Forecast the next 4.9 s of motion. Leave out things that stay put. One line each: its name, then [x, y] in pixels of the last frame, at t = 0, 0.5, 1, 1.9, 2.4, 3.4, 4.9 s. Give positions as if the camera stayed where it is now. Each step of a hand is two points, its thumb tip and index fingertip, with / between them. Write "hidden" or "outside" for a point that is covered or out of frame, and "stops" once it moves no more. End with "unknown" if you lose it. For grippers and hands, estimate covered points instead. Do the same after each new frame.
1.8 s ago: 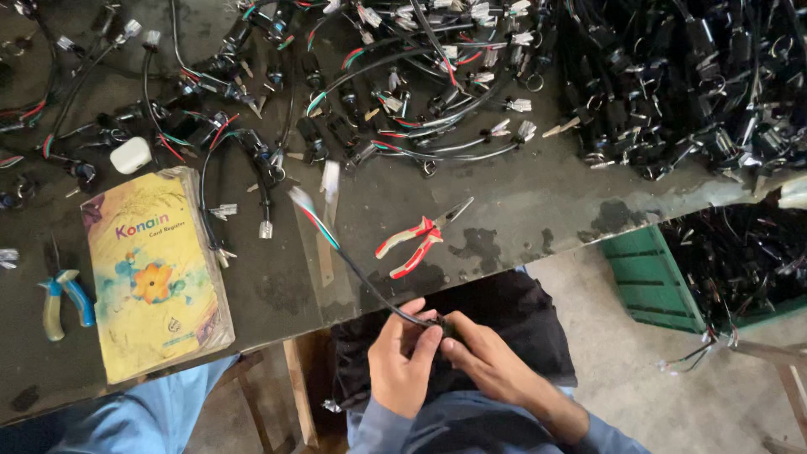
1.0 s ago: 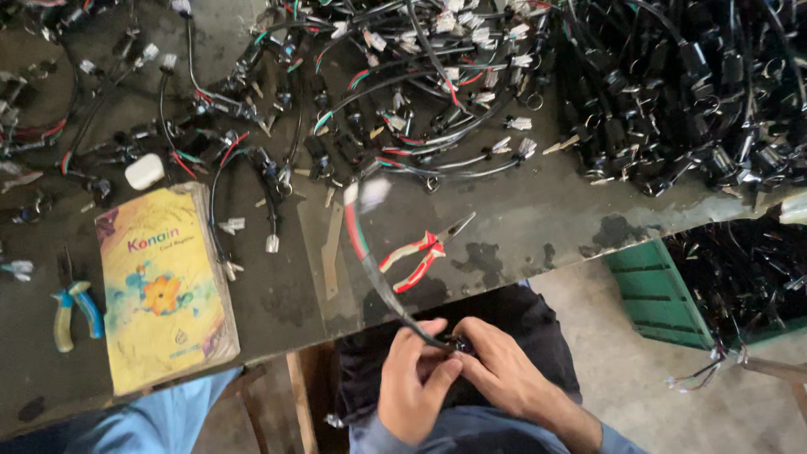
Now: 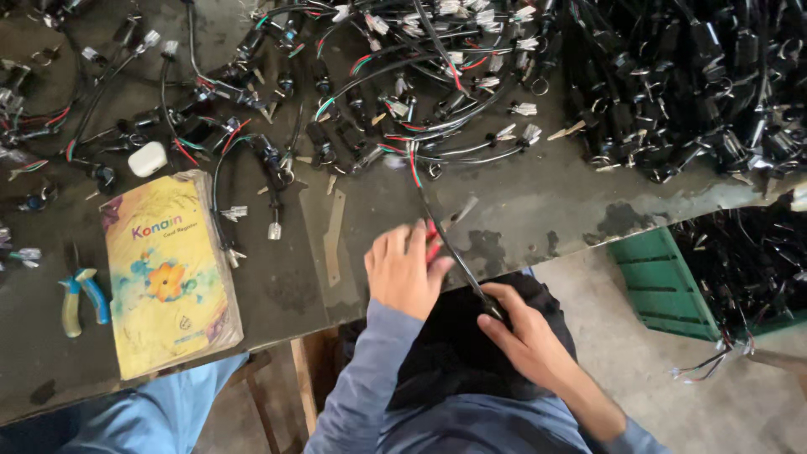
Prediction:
red and cream long-nose pliers: [434, 240] [457, 347] [444, 355] [454, 354] [430, 318] [417, 218] [417, 218]
black ignition switch with cable: [474, 285] [442, 317] [444, 307] [437, 352] [660, 196] hidden hidden
black ignition switch with cable: [422, 159] [422, 159] [422, 159] [422, 159] [422, 159] [449, 186] [391, 349]
left hand: [444, 261]/[421, 226] [470, 359]/[465, 337] [451, 365]/[438, 351] [461, 349]/[455, 330] [436, 327]/[427, 312] [409, 175]/[415, 152] [372, 353]/[397, 356]
right hand: [488, 320]/[488, 293] [478, 358]/[465, 333] [468, 342]/[465, 322] [483, 386]/[477, 362] [606, 233]/[627, 207] [466, 297]/[456, 283] [437, 388]/[437, 366]

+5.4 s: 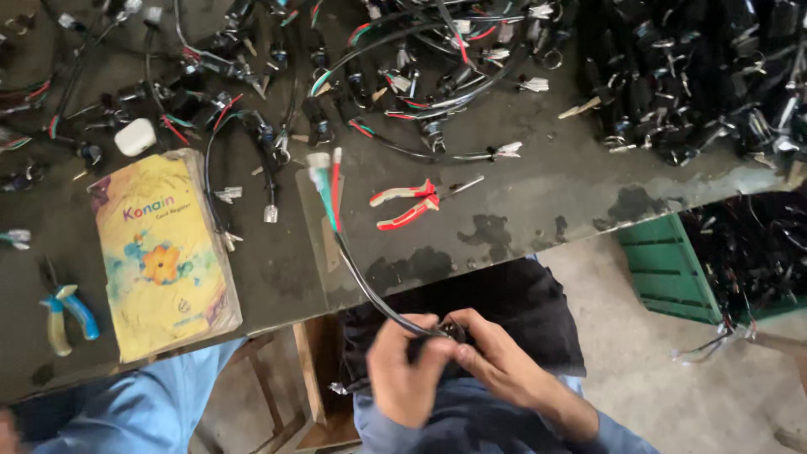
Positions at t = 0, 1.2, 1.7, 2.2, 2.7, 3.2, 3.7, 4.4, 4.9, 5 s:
red and cream long-nose pliers: [425, 198] [425, 198] [425, 198] [425, 198] [431, 269] [454, 355] [440, 347] [436, 341] [448, 351] [457, 344]
black ignition switch with cable: [403, 322] [416, 332] [415, 332] [444, 344] [494, 262] [440, 322] [439, 299] [430, 303] [426, 361] [443, 306]
left hand: [431, 340]/[420, 317] [453, 358]/[435, 329] [460, 357]/[465, 339] [485, 367]/[483, 346] [433, 285]/[421, 280] [476, 363]/[472, 337] [449, 368]/[441, 345] [459, 354]/[442, 333] [467, 349]/[456, 331] [470, 354]/[460, 337]
right hand: [452, 352]/[448, 333] [448, 363]/[450, 332] [461, 364]/[466, 342] [495, 371]/[482, 352] [498, 312]/[497, 288] [478, 371]/[458, 338] [472, 340]/[467, 313] [471, 341]/[473, 314] [489, 391]/[483, 362] [480, 352]/[482, 329]

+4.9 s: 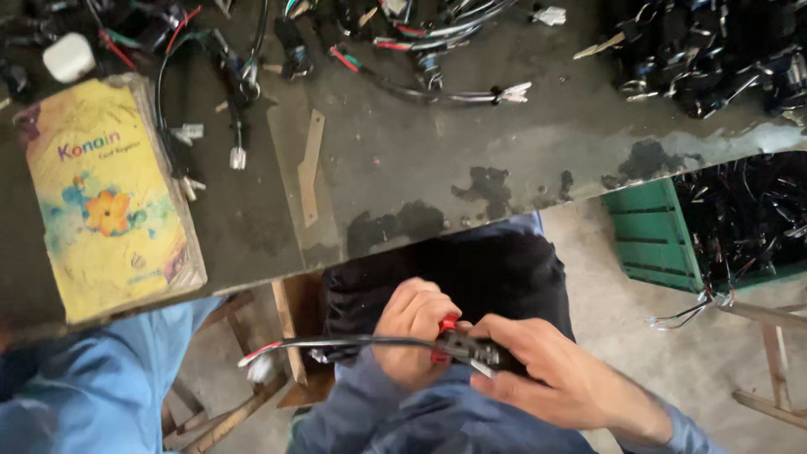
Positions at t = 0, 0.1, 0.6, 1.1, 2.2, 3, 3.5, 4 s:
red and cream long-nose pliers: [446, 340] [448, 327] [393, 230] [414, 233] [395, 155] [397, 147] [409, 191] [402, 146]
black ignition switch with cable: [416, 342] [435, 282] hidden hidden hidden hidden hidden hidden
bunch of ignition switches with white connectors: [416, 13] [416, 13] [416, 13] [416, 13] hidden hidden [417, 39] outside
left hand: [459, 328]/[449, 310] [459, 329]/[449, 312] [413, 248]/[386, 213] [423, 262]/[405, 206] [406, 176]/[381, 145] [408, 168]/[384, 141] [418, 216]/[400, 184] [407, 162]/[385, 114]
right hand: [481, 373]/[475, 342] [472, 331]/[475, 306] [642, 144]/[764, 76] [479, 150]/[486, 42] unknown

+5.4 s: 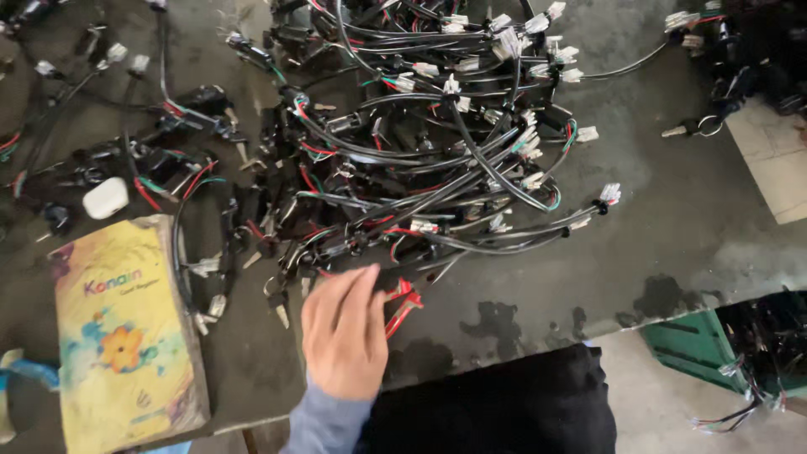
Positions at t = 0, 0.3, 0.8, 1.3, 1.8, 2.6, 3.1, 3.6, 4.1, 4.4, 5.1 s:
black ignition switch with cable: [372, 262] [373, 285] outside outside outside [403, 453] outside outside outside outside outside
heap of black ignition switches with keys: [763, 57] [766, 205] stops
left hand: [380, 294]/[370, 268] [363, 292]/[364, 264] outside outside outside outside/[411, 444] outside outside outside/[426, 452] [346, 453]/outside outside
right hand: [732, 168]/[737, 123] [611, 338]/[613, 295] outside outside outside outside/[438, 446] outside outside outside outside outside

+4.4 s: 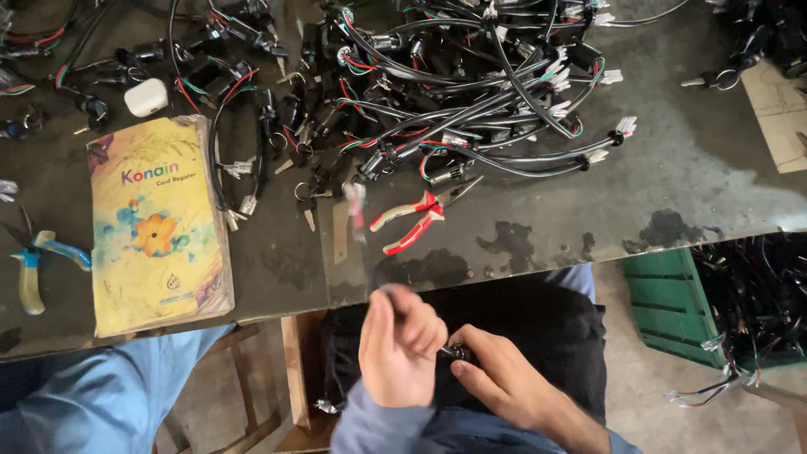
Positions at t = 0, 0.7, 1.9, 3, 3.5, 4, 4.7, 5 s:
red and cream long-nose pliers: [426, 208] [426, 208] [429, 368] [401, 246] [362, 259] [454, 354] [440, 355] [445, 363]
black ignition switch with cable: [410, 328] [438, 329] [452, 307] [475, 285] [459, 289] [439, 319] [441, 307] [436, 305]
left hand: [384, 302]/[411, 305] [456, 369]/[462, 346] [443, 379]/[434, 365] [441, 259]/[380, 221] [369, 278]/[346, 249] [463, 359]/[457, 332] [448, 365]/[434, 352] [454, 369]/[441, 344]
right hand: [454, 366]/[456, 352] [469, 367]/[456, 370] [478, 358]/[473, 333] [482, 329]/[490, 292] [474, 337]/[475, 306] [481, 372]/[466, 332] [465, 345]/[459, 318] [470, 340]/[472, 306]

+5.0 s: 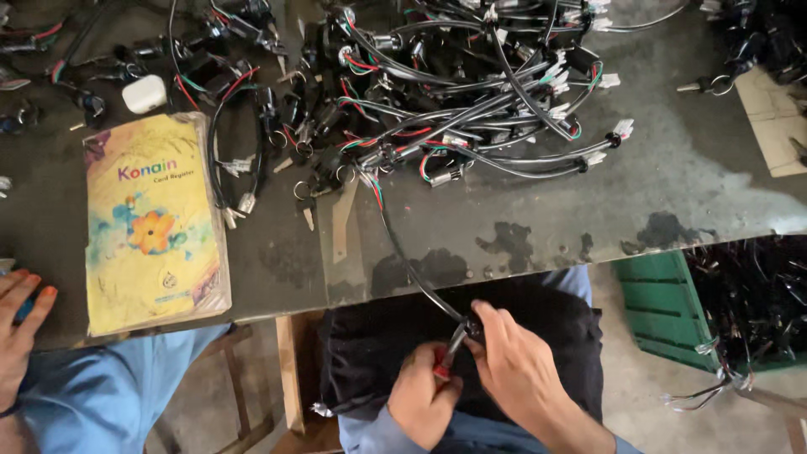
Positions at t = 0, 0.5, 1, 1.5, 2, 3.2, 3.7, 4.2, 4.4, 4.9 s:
red and cream long-nose pliers: [445, 362] [450, 348] [428, 243] [431, 198] stops
black ignition switch with cable: [223, 15] [223, 15] [223, 15] [223, 15] [257, 14] [416, 325] [401, 348] [421, 332] [418, 339] [418, 345]
left hand: [455, 368]/[442, 343] [458, 352]/[444, 338] [463, 281]/[427, 226] [293, 27]/[271, 27] [254, 23]/[235, 25] [384, 322]/[409, 311] [379, 363]/[411, 364] [448, 344]/[432, 317] [461, 351]/[442, 324] [457, 361]/[437, 324]
right hand: [472, 339]/[475, 304] [473, 342]/[480, 314] [592, 277]/[643, 243] outside [388, 444]/[395, 442] [451, 365]/[448, 342] [449, 380]/[445, 355] [459, 364]/[457, 338] [461, 365]/[460, 331] [458, 382]/[457, 343]

